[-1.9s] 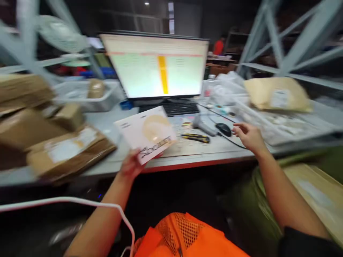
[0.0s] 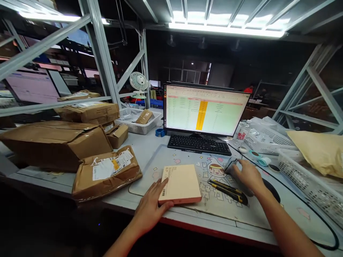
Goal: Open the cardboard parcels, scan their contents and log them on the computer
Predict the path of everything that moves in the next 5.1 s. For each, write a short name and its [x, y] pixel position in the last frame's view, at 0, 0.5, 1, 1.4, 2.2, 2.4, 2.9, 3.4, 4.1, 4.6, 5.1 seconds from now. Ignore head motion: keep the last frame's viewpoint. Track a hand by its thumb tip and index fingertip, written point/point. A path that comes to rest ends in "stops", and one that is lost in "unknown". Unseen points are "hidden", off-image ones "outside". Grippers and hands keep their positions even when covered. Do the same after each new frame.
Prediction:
flat cream product box: [181, 184] [181, 184] [179, 185] [159, 212] hidden hidden hidden hidden hidden hidden hidden
grey barcode scanner: [236, 171] [236, 174] [237, 176] [237, 176] [237, 176] [237, 176] [237, 176] [237, 176] [238, 172] [236, 171] [237, 183]
taped cardboard parcel with shipping label: [106, 173] [106, 173] [106, 173] [106, 173] [106, 173] [106, 173] [121, 173] [173, 169] [182, 163] [189, 221] [190, 214]
left hand: [171, 201]/[168, 180] [172, 202]/[168, 180] [171, 205]/[168, 180] [139, 214]/[141, 193] [11, 251]/outside [106, 196]/[89, 172] [120, 195]/[115, 179] [168, 185]/[162, 167] [172, 174]/[175, 148] [159, 229]/[169, 228] [162, 219]/[175, 226]
right hand: [232, 163]/[233, 160] [204, 149]/[206, 145] [189, 166]/[192, 166] [188, 180]/[185, 176] [187, 187]/[185, 185] [186, 188]/[184, 187] [186, 187]/[183, 187] [187, 187]/[189, 153] [233, 171]/[239, 165] [236, 178]/[240, 169] [248, 185]/[255, 183]

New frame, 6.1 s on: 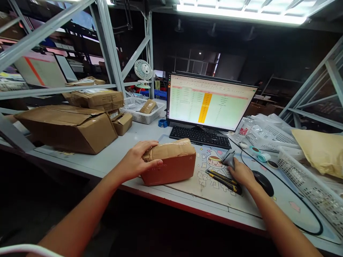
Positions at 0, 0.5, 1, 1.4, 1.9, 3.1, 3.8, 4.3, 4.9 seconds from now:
taped cardboard parcel with shipping label: [169, 162] [170, 160] [169, 160] [169, 161] [172, 167] [170, 165] [168, 163] [168, 167] [155, 168]
black and yellow utility knife: [224, 181] [224, 181] [224, 181] [215, 176] [218, 172] [214, 185] [206, 176] [202, 183] [201, 176]
left hand: [165, 161]/[160, 145] [162, 162]/[159, 148] [163, 162]/[159, 149] [157, 167]/[145, 141] [161, 184]/[159, 169] [162, 182]/[158, 165] [163, 172]/[174, 148] [161, 175]/[174, 152] [154, 178]/[154, 150]
right hand: [230, 165]/[234, 159] [214, 142]/[217, 138] [210, 146]/[212, 142] [212, 178]/[211, 171] [208, 156]/[203, 153] [207, 184]/[198, 166] [196, 170]/[195, 156] [191, 168]/[192, 164] [193, 175]/[187, 165]

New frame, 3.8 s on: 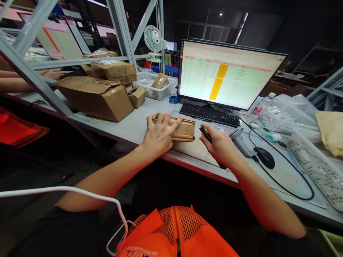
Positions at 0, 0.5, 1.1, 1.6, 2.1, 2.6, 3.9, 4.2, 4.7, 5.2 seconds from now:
taped cardboard parcel with shipping label: [177, 128] [177, 131] [166, 131] [168, 136] [163, 132] [171, 130] [160, 123] [162, 125] [166, 126] [166, 126]
black and yellow utility knife: [210, 141] [206, 147] [206, 140] [187, 139] [210, 136] [220, 146] stops
light blue and white product box: hidden hidden hidden hidden hidden hidden [161, 113] [163, 113] [166, 117] [170, 118]
left hand: [173, 136]/[183, 116] [171, 138]/[183, 119] [165, 139]/[166, 116] [158, 143]/[162, 122] [150, 142]/[148, 120] [162, 143]/[151, 120] [156, 131]/[144, 120] [127, 128]/[141, 116] [156, 102]/[152, 113] [167, 109]/[168, 107]
right hand: [201, 137]/[201, 126] [197, 134]/[198, 132] [199, 139]/[194, 132] [184, 143]/[181, 137] [206, 135]/[203, 136] [203, 127]/[201, 122] [164, 128]/[163, 123] [173, 124]/[167, 122] [177, 126]/[172, 127] [179, 127]/[174, 129]

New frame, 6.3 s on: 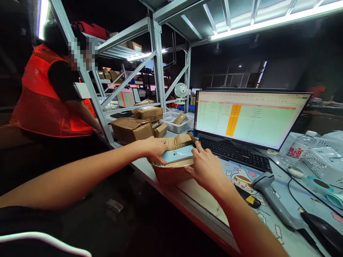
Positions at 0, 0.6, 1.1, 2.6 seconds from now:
taped cardboard parcel with shipping label: [174, 166] [173, 169] [179, 169] [188, 175]
light blue and white product box: [177, 155] [172, 150] [169, 138] [158, 150]
left hand: [165, 164]/[162, 156] [164, 154]/[163, 145] [149, 133]/[149, 128] [176, 171]/[175, 158]
right hand: [187, 168]/[191, 156] [186, 167]/[189, 136] [191, 162]/[194, 130] [203, 164]/[190, 157]

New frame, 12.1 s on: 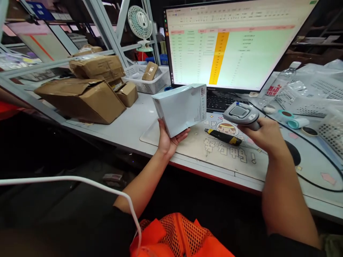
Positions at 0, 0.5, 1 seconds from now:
grey barcode scanner: [244, 116] [234, 120] [241, 128]
light blue and white product box: [181, 109] [186, 114] [166, 126]
left hand: [157, 117]/[177, 117] [164, 117]/[175, 118] [162, 136]/[153, 124]
right hand: [240, 126]/[245, 125] [235, 129]/[235, 124] [242, 137]/[248, 122]

